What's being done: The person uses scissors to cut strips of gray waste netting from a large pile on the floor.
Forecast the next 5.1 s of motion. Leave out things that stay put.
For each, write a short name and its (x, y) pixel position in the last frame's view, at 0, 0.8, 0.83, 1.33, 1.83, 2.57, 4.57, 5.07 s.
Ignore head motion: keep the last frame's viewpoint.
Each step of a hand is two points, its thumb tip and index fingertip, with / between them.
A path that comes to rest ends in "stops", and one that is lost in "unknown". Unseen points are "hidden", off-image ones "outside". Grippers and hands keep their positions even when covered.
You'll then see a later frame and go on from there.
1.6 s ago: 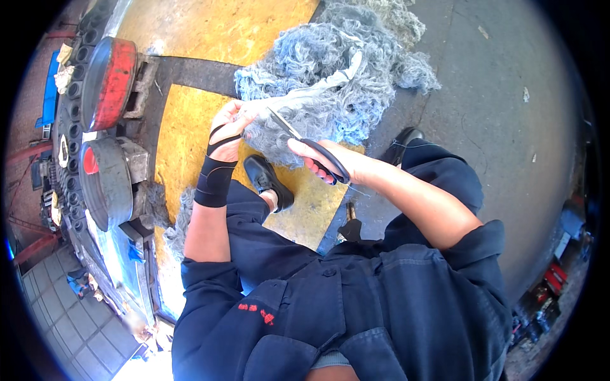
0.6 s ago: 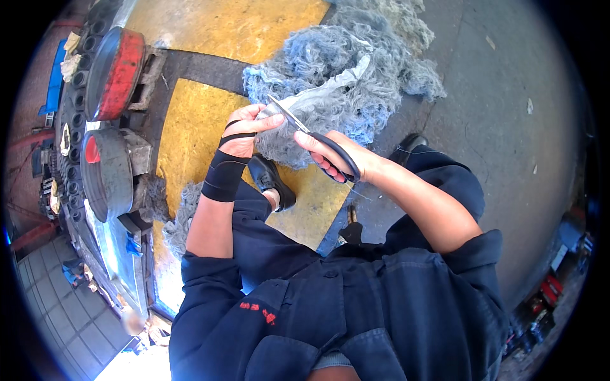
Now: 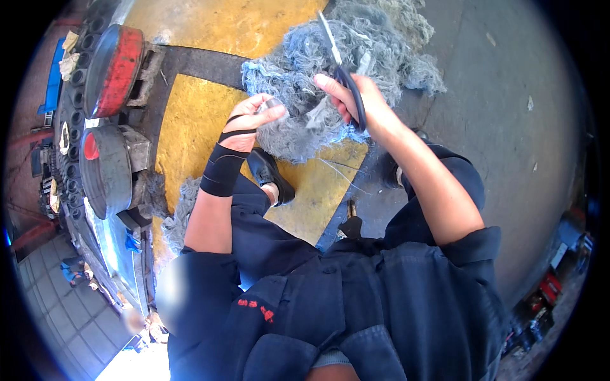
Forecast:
black-handled scissors: (342, 70) (306, 84) (307, 87) (329, 56) (331, 58) (251, 189) (364, 65) (473, 58)
gray netting strip: (295, 124) (258, 148) (254, 147) (240, 139) (231, 138) (205, 175) (192, 231) hidden
left hand: (280, 111)/(284, 105) (138, 81)/(180, 75) (126, 75)/(168, 69) (155, 75)/(124, 114) (137, 100)/(118, 119) (141, 149)/(129, 182) (155, 261)/(151, 259) (207, 115)/(207, 110)
right hand: (320, 78)/(336, 100) (298, 105)/(308, 102) (299, 103)/(308, 101) (347, 82)/(352, 73) (347, 79)/(352, 72) (243, 175)/(263, 219) (343, 73)/(353, 75) (473, 38)/(450, 52)

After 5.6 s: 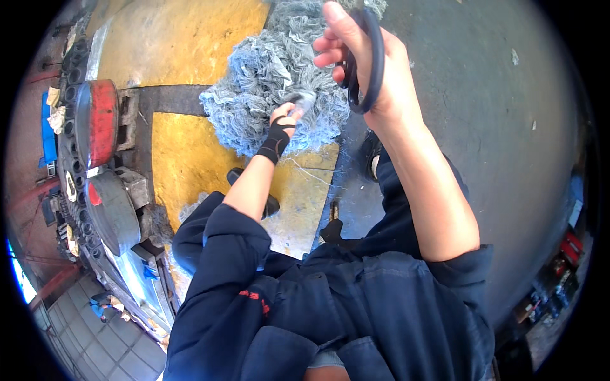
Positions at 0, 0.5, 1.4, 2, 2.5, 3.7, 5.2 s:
black-handled scissors: (362, 48) (247, 57) (213, 73) (264, 29) (261, 24) (285, 63) (246, 171)
gray netting strip: (303, 103) (226, 139) (158, 200) (245, 129) (249, 126) (253, 133) (233, 150)
left hand: (303, 113)/(295, 107) (199, 131)/(207, 123) (87, 225)/(95, 216) (210, 148)/(209, 138) (234, 129)/(232, 108) (218, 135)/(228, 133) (195, 144)/(204, 141)
right hand: (335, 10)/(327, 35) (221, 92)/(254, 79) (187, 106)/(197, 81) (256, 43)/(266, 20) (251, 43)/(267, 13) (270, 79)/(305, 70) (231, 175)/(265, 192)

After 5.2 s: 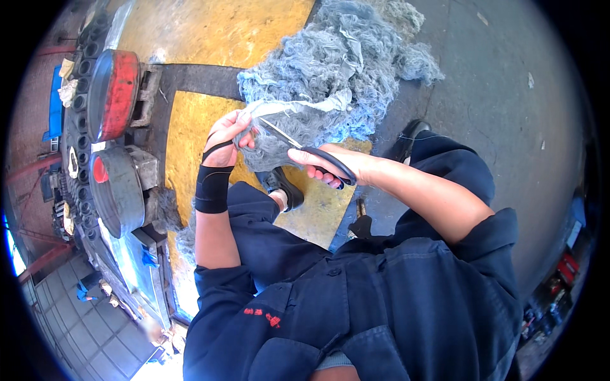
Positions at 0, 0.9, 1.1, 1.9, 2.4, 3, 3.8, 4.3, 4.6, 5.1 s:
black-handled scissors: (305, 150) (296, 138) (297, 136) (301, 133) (300, 128) (326, 99) (403, 52) (440, 32) (419, 27) (388, 36)
gray netting strip: (288, 129) (291, 122) (293, 120) (292, 120) (291, 126) (282, 142) (226, 148) (134, 231) (142, 247) (203, 235)
gray netting strip: hidden hidden hidden hidden hidden hidden hidden (384, 64) (380, 64) (358, 75)
left hand: (246, 116)/(255, 116) (261, 112)/(264, 112) (264, 111)/(265, 110) (264, 109)/(269, 119) (272, 118)/(276, 125) (251, 123)/(254, 114) (158, 178)/(150, 138) (87, 243)/(88, 239) (115, 264)/(114, 264) (184, 252)/(179, 252)
right hand: (291, 152)/(319, 176) (285, 135)/(302, 164) (285, 134)/(307, 163) (287, 132)/(314, 159) (288, 128)/(317, 154) (312, 121)/(329, 110) (393, 48)/(400, 50) (425, 30)/(430, 37) (400, 31)/(404, 32) (372, 50)/(372, 38)

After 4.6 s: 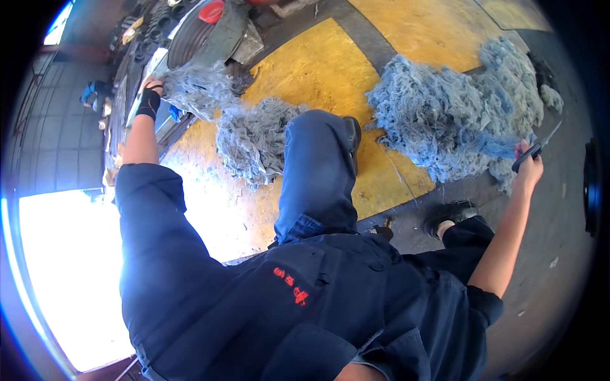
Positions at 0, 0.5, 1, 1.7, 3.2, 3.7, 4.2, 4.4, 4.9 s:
black-handled scissors: (535, 150) (521, 136) (493, 125) (456, 129) hidden (529, 123) (527, 118) (514, 112) (533, 114)
gray netting strip: (198, 89) (249, 130) hidden hidden hidden hidden hidden hidden hidden
gray netting strip: (496, 146) (488, 137) (479, 142) (401, 136) hidden (449, 115) (453, 121) (462, 134) (476, 126)
left hand: (161, 79)/(159, 79) (223, 127)/(217, 124) (482, 146)/(498, 115) (367, 155)/(366, 151) outside (387, 48)/(386, 46) (391, 87)/(389, 81) (425, 122)/(428, 89) (463, 97)/(464, 94)
right hand: (524, 141)/(524, 144) (509, 133)/(512, 128) (483, 139)/(482, 129) (447, 139)/(451, 143) unknown

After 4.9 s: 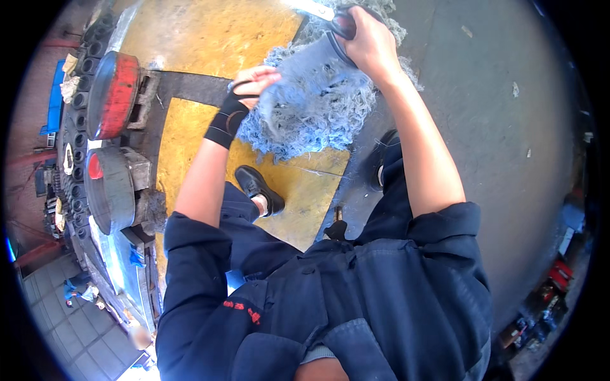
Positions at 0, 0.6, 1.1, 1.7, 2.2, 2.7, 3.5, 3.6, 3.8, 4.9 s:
black-handled scissors: (335, 19) (311, 14) (292, 42) (284, 114) (282, 127) (277, 121) (276, 119) (276, 118) (274, 116) (313, 62)
gray netting strip: (303, 90) (275, 93) (283, 111) (255, 125) (252, 122) (256, 126) (254, 126) (254, 126) (253, 127) (268, 135)
left hand: (277, 78)/(278, 73) (237, 84)/(239, 74) (267, 102)/(267, 96) (242, 103)/(246, 105) (235, 104)/(240, 105) (251, 109)/(255, 104) (247, 105)/(254, 109) (247, 105)/(254, 110) (246, 105)/(252, 110) (229, 115)/(234, 116)
right hand: (338, 31)/(346, 18) (307, 17)/(317, 1) (290, 56)/(303, 45) (272, 116)/(300, 141) (272, 128)/(298, 155) (269, 115)/(289, 147) (266, 121)/(294, 145) (265, 120)/(292, 144) (262, 116)/(290, 141) (313, 80)/(321, 79)

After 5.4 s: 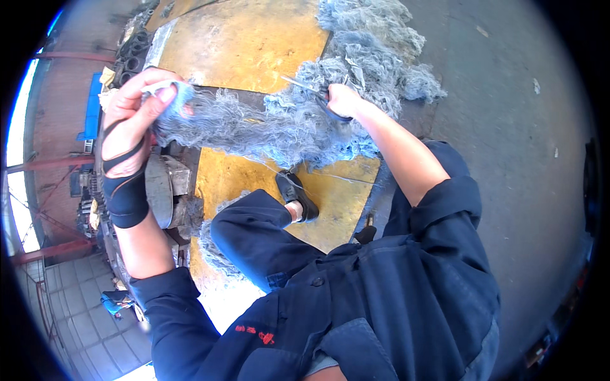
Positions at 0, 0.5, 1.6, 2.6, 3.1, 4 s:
black-handled scissors: (322, 95) (337, 138) (457, 81) (347, 58) (345, 46) (363, 51)
gray netting strip: (243, 126) (210, 127) (148, 255) hidden hidden (225, 249)
gray netting scrap: hidden hidden (430, 87) (337, 93) (293, 100) (161, 281)
left hand: (166, 93)/(177, 87) (97, 69)/(110, 57) (95, 271)/(98, 279) (250, 145)/(225, 119) (280, 91)/(280, 75) (141, 282)/(142, 279)
right hand: (328, 105)/(329, 102) (324, 138)/(333, 141) (445, 72)/(447, 78) (331, 70)/(341, 67) (327, 52)/(339, 57) (348, 61)/(357, 61)

